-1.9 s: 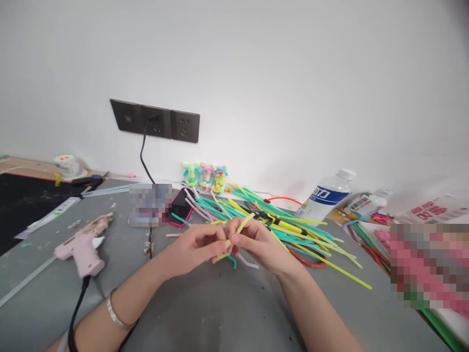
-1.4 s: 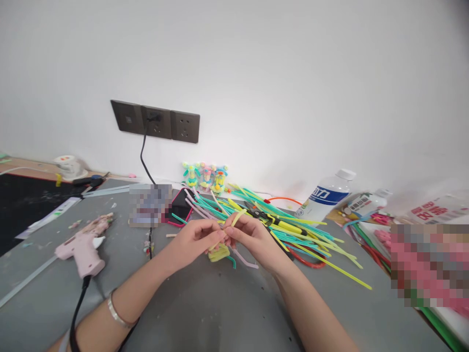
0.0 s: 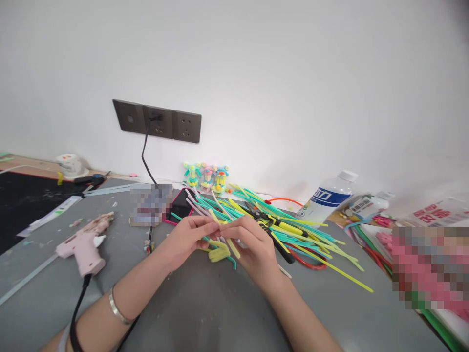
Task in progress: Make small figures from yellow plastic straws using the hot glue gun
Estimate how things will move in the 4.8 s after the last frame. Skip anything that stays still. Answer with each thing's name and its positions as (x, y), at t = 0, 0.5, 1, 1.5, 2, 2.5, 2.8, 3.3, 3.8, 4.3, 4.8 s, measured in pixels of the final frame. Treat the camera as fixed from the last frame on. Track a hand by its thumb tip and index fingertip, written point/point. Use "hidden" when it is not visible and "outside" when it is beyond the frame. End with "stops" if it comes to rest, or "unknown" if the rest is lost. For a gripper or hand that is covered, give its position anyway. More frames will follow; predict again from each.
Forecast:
short yellow fuzzy straw: (222, 232) (222, 232) (224, 229) (227, 245) (229, 250) (229, 231) (227, 230) (226, 232) (226, 233) (227, 227) (226, 227)
left hand: (222, 223)/(218, 233) (222, 222)/(216, 232) (223, 224)/(218, 233) (228, 246)/(222, 254) (232, 260)/(228, 266) (229, 236)/(227, 241) (228, 235)/(222, 237) (228, 236)/(229, 235) (226, 227)/(218, 234) (225, 227)/(223, 222) (221, 225)/(220, 224)
right hand: (227, 234)/(217, 239) (226, 233)/(219, 241) (226, 230)/(228, 234) (228, 245)/(227, 234) (229, 247)/(221, 238) (228, 228)/(228, 227) (225, 227)/(225, 226) (224, 230)/(224, 233) (225, 232)/(226, 235) (225, 227)/(229, 225) (218, 229)/(224, 229)

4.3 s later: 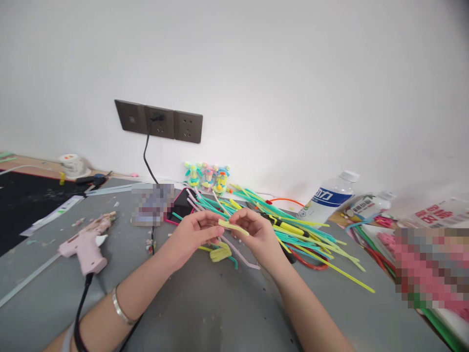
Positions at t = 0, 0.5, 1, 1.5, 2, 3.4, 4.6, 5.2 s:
left hand: (226, 227)/(224, 222) (222, 225)/(222, 224) (223, 221)/(218, 226) (222, 222)/(216, 223) (227, 231)/(220, 229) (220, 220)/(205, 220) (220, 225)/(223, 227) (220, 226)/(222, 227)
right hand: (226, 226)/(230, 224) (219, 229)/(225, 229) (221, 230)/(222, 228) (223, 231)/(224, 230) (226, 225)/(228, 228) (224, 232)/(220, 232) (231, 219)/(233, 226) (233, 216)/(235, 223)

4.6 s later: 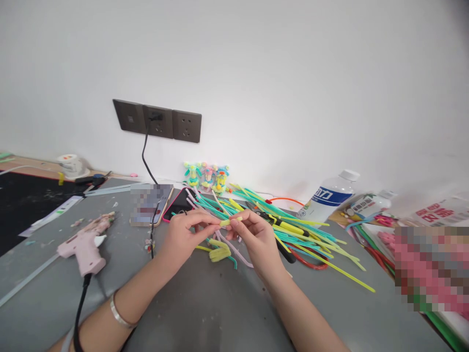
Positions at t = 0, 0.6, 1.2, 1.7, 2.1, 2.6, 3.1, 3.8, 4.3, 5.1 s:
short yellow fuzzy straw: (226, 223) (226, 222) (226, 223) (226, 224) (225, 230) (225, 237) (224, 238) (223, 239) (226, 249) (220, 238)
left hand: (219, 225)/(222, 227) (219, 226)/(221, 227) (219, 227)/(217, 236) (222, 232)/(221, 232) (225, 231)/(225, 235) (232, 241)/(225, 244) (233, 239)/(222, 247) (231, 238)/(219, 247) (234, 248)/(222, 252) (230, 237)/(220, 244)
right hand: (230, 219)/(232, 225) (232, 216)/(234, 223) (233, 217)/(235, 223) (232, 217)/(236, 224) (224, 224)/(226, 233) (225, 223)/(227, 232) (226, 232)/(226, 232) (230, 226)/(227, 237) (232, 237)/(231, 241) (221, 227)/(224, 233)

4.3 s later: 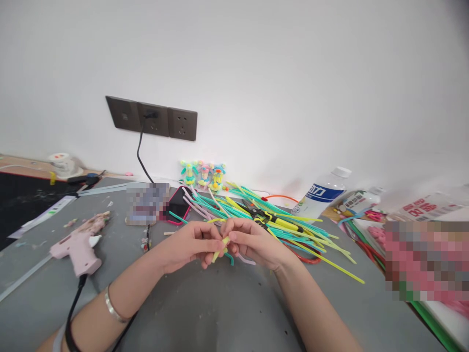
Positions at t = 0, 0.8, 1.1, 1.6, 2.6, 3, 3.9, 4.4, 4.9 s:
short yellow fuzzy straw: (222, 245) (216, 236) (218, 233) (233, 240) (217, 240) stops
coiled yellow fuzzy straw piece: (217, 251) (217, 251) (217, 251) (216, 250) (214, 220) (218, 219) (218, 222) stops
left hand: (230, 244)/(218, 249) (226, 234)/(216, 241) (223, 228)/(218, 239) (216, 262)/(219, 249) (216, 223)/(215, 216) (216, 224)/(214, 212) (211, 223)/(218, 221) (218, 230)/(218, 219) (212, 225)/(222, 219)
right hand: (228, 234)/(227, 238) (217, 224)/(220, 230) (223, 220)/(224, 226) (227, 230)/(227, 233) (216, 224)/(219, 222) (223, 220)/(225, 219) (219, 223)/(221, 220) (221, 223)/(226, 226) (221, 224)/(223, 221)

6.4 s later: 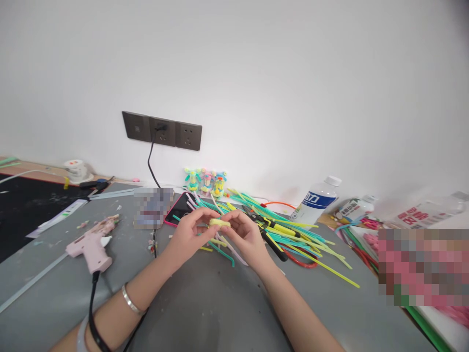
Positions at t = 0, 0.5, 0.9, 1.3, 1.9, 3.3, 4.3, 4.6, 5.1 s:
pink hot glue gun: (92, 243) (92, 243) (92, 243) (92, 243) (92, 243) (92, 243) (233, 188) (260, 223) (250, 225)
coiled yellow fuzzy straw piece: (219, 224) (217, 223) (217, 220) (218, 223) (220, 224) (218, 231) (211, 216) stops
left hand: (220, 226)/(220, 220) (222, 228)/(220, 221) (218, 224)/(215, 220) (220, 229)/(215, 225) (220, 231)/(223, 220) (219, 234)/(221, 229) (215, 220)/(211, 215) stops
right hand: (223, 225)/(223, 223) (224, 221)/(224, 224) (241, 212)/(238, 209) (216, 230)/(217, 226) (224, 228)/(223, 225) (129, 265)/(133, 253) (236, 199)/(222, 216) (265, 224)/(250, 239) (255, 231)/(239, 241)

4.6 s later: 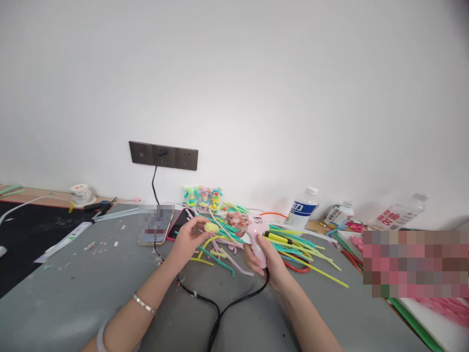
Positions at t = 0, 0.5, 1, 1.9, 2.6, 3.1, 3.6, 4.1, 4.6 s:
pink hot glue gun: (253, 231) (245, 233) (244, 233) (248, 232) (251, 230) (258, 224) (116, 210) (97, 260) (104, 261)
coiled yellow fuzzy straw piece: (211, 227) (213, 229) (213, 228) (211, 226) (211, 223) (210, 223) (212, 228) (214, 233) (200, 215)
right hand: (257, 232)/(246, 246) (249, 238)/(238, 250) (248, 239)/(237, 252) (251, 238)/(242, 251) (253, 237)/(245, 249) (264, 229)/(261, 252) (118, 222)/(120, 216) (99, 287)/(107, 241) (206, 247)/(207, 253)

